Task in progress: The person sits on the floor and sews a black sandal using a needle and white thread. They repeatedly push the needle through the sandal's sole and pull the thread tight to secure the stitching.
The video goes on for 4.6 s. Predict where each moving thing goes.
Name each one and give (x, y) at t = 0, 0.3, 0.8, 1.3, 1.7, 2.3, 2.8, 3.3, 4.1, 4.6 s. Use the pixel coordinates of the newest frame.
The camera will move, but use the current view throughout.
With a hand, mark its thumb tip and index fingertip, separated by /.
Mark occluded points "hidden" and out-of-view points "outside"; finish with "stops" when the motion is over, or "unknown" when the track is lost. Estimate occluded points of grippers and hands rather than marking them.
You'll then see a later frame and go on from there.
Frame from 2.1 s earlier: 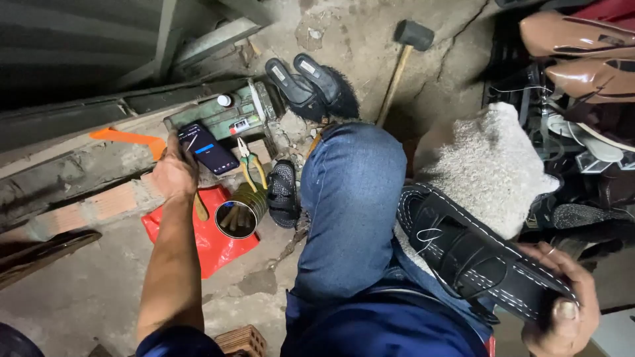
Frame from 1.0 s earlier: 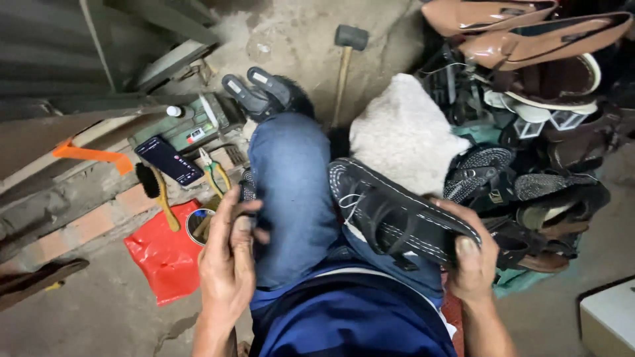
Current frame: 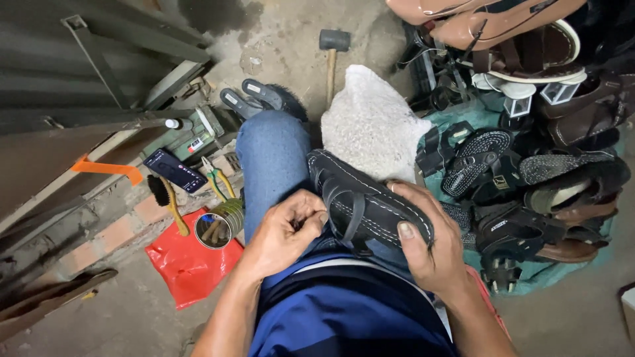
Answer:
black sandal with white stitching: (367, 201) (369, 202) (368, 204) (366, 204) (359, 211) (336, 229) (327, 235) (330, 235) (374, 204) (384, 200)
wooden-handled sewing awl: (301, 220) (293, 217) (304, 226) (307, 216) (297, 217) (288, 234) (281, 242) (291, 239) (269, 220) (326, 224)
left hand: (321, 218)/(324, 217) (317, 194)/(317, 194) (315, 224)/(315, 231) (320, 213)/(306, 218) (309, 217)/(308, 216) (297, 233)/(296, 232) (291, 239)/(289, 236) (295, 242)/(294, 237) (273, 245)/(264, 212) (327, 247)/(329, 218)
right hand: (403, 223)/(392, 189) (408, 219)/(393, 186) (413, 221)/(394, 187) (400, 226)/(390, 194) (382, 248)/(380, 210) (479, 191)/(501, 178) (342, 230)/(347, 218) (398, 230)/(406, 247) (424, 219)/(413, 189) (450, 190)/(439, 195)

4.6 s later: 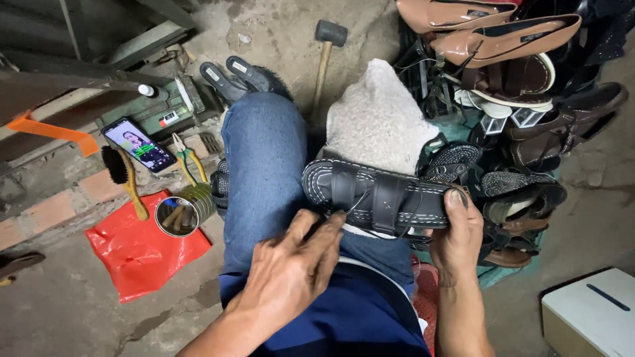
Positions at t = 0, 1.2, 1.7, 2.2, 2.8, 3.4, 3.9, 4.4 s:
black sandal with white stitching: (383, 198) (408, 201) (412, 205) (380, 218) (345, 217) (331, 219) (328, 222) (324, 211)
wooden-handled sewing awl: (337, 217) (352, 209) (357, 210) (295, 222) (297, 208) hidden hidden (286, 200)
white thread: (356, 203) hidden hidden hidden hidden hidden (356, 207) (356, 185)
left hand: (337, 241)/(342, 211) (346, 224)/(355, 202) (350, 226)/(359, 204) (314, 220)/(320, 215) (307, 203)/(296, 218) (317, 225)/(301, 202) (310, 223)/(296, 215) (300, 204)/(287, 191)
right hand: (451, 194)/(437, 198) (460, 208)/(453, 192) (459, 210)/(454, 193) (390, 254)/(403, 207) (348, 262)/(371, 220) (388, 203)/(395, 182) (376, 232)/(364, 224) (366, 195)/(367, 178)

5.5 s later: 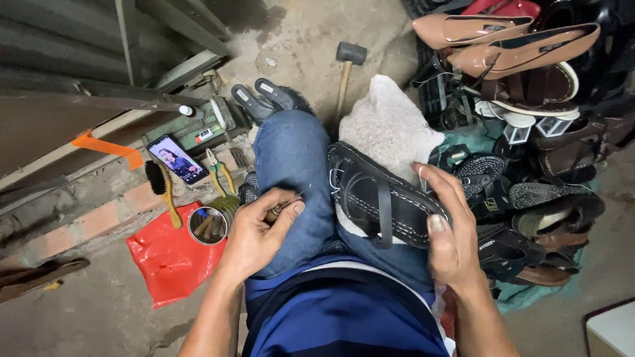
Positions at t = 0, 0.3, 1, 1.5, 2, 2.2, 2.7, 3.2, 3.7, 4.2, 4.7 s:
wooden-handled sewing awl: (280, 209) (329, 193) (329, 196) (338, 193) (320, 198) (325, 201) (321, 205) (323, 209) (335, 225) (325, 209) (337, 196)
white thread: (335, 178) (349, 184) (351, 184) (358, 184) (413, 185) (432, 185) hidden hidden hidden (351, 186) (351, 186)
left hand: (299, 207)/(302, 203) (330, 191)/(347, 175) (341, 192)/(334, 207) (345, 186)/(354, 182) (345, 195)/(350, 194) (347, 195)/(349, 194) (337, 203)/(341, 197) (340, 202)/(342, 193) (330, 242)/(347, 219) (321, 223)/(328, 206) (338, 204)/(351, 192)
right hand: (436, 218)/(420, 169) (436, 219)/(415, 170) (441, 213)/(412, 187) (436, 209)/(414, 205) (438, 225)/(416, 224) (493, 178)/(485, 191) (422, 269)/(417, 195) (438, 234)/(423, 219) (439, 220)/(430, 232) (450, 206)/(440, 225) (449, 207)/(428, 220)

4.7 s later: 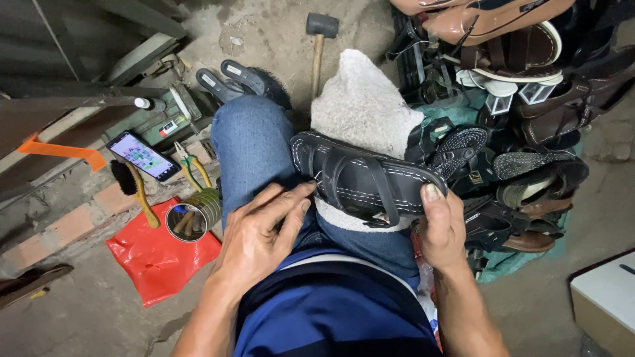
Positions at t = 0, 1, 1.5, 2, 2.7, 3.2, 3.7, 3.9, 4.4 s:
black sandal with white stitching: (367, 178) (354, 191) (342, 193) (307, 202) (296, 204) (295, 206) (304, 198) (304, 202) (345, 188)
wooden-handled sewing awl: (303, 192) (278, 201) (275, 203) (268, 191) (236, 202) (216, 209) (245, 217) (234, 228) (279, 207)
white thread: (319, 177) hidden hidden hidden (330, 182) (331, 181) (351, 249) (257, 200) (304, 199)
left hand: (304, 201)/(317, 186) (292, 198)/(305, 190) (285, 195)/(294, 194) (270, 199)/(262, 198) (282, 190)/(274, 189) (242, 215)/(211, 209) (274, 219)/(256, 226) (255, 226)/(244, 242) (284, 210)/(294, 207)
right hand: (428, 190)/(409, 205) (372, 233)/(375, 182) (347, 250)/(360, 184) (335, 189)/(338, 162) (332, 199)/(328, 174) (346, 190)/(344, 172) (386, 290)/(350, 271) (287, 271)/(316, 187) (371, 228)/(359, 178)

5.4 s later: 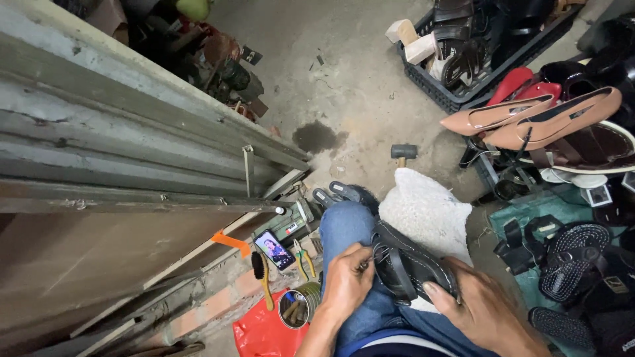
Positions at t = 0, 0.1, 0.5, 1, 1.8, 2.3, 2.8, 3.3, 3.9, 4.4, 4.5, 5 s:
black sandal with white stitching: (413, 264) (412, 264) (392, 276) (401, 277) (429, 277) (431, 270) (441, 262) (442, 260) (440, 260) (440, 260) (441, 263) (413, 282)
wooden-handled sewing awl: (361, 266) (359, 266) (353, 273) (372, 276) (394, 279) (347, 267) (373, 276) (378, 272) (380, 274) (382, 274) (379, 274) (359, 277)
white thread: (381, 257) (381, 256) (408, 261) (441, 266) hidden hidden hidden hidden hidden hidden hidden hidden
left hand: (371, 262)/(379, 258) (372, 262)/(378, 258) (363, 270)/(361, 276) (387, 271)/(388, 279) (406, 274)/(403, 280) (348, 281)/(350, 263) (381, 294)/(382, 265) (380, 289)/(386, 261) (381, 289)/(387, 261) (382, 289)/(390, 263) (379, 292)/(388, 264) (372, 276)/(382, 267)
right hand: (431, 284)/(429, 280) (432, 285)/(434, 282) (453, 302)/(441, 288) (426, 320)/(428, 253) (439, 315)/(442, 270) (451, 273)/(452, 285) (461, 268)/(456, 277) (456, 265)/(453, 287) (457, 266)/(459, 289) (454, 265)/(453, 289) (456, 272)/(450, 277) (422, 302)/(421, 261)

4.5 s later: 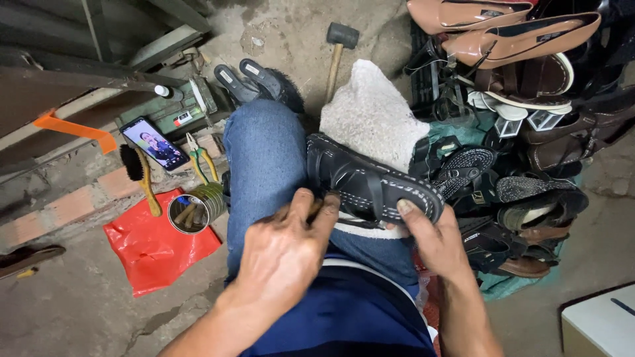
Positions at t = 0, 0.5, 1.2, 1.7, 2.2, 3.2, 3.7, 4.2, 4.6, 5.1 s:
black sandal with white stitching: (372, 183) (356, 202) (319, 201) (313, 200) (313, 200) (315, 201) (305, 206) (333, 199) (340, 198) (349, 193)
wooden-handled sewing awl: (317, 206) (288, 206) (281, 188) (288, 193) (291, 195) (236, 222) (266, 221) (300, 217) (310, 202) (328, 190)
white thread: hidden hidden (349, 172) (345, 179) (342, 186) (279, 204) (302, 206) (326, 208) (334, 194) (351, 183)
left hand: (314, 228)/(330, 195) (305, 206)/(317, 193) (306, 196)/(285, 149) (298, 190)/(296, 136) (300, 188)/(300, 139) (255, 222)/(240, 223) (285, 217)/(290, 198) (303, 218)/(302, 222) (309, 201)/(304, 196) (317, 192)/(319, 194)
right hand: (402, 206)/(389, 207) (365, 241)/(371, 193) (409, 185)/(419, 165) (367, 202)/(364, 177) (364, 206)/(354, 194) (362, 220)/(346, 210) (299, 276)/(320, 196) (346, 259)/(355, 213) (361, 251)/(365, 213) (385, 243)/(371, 218)

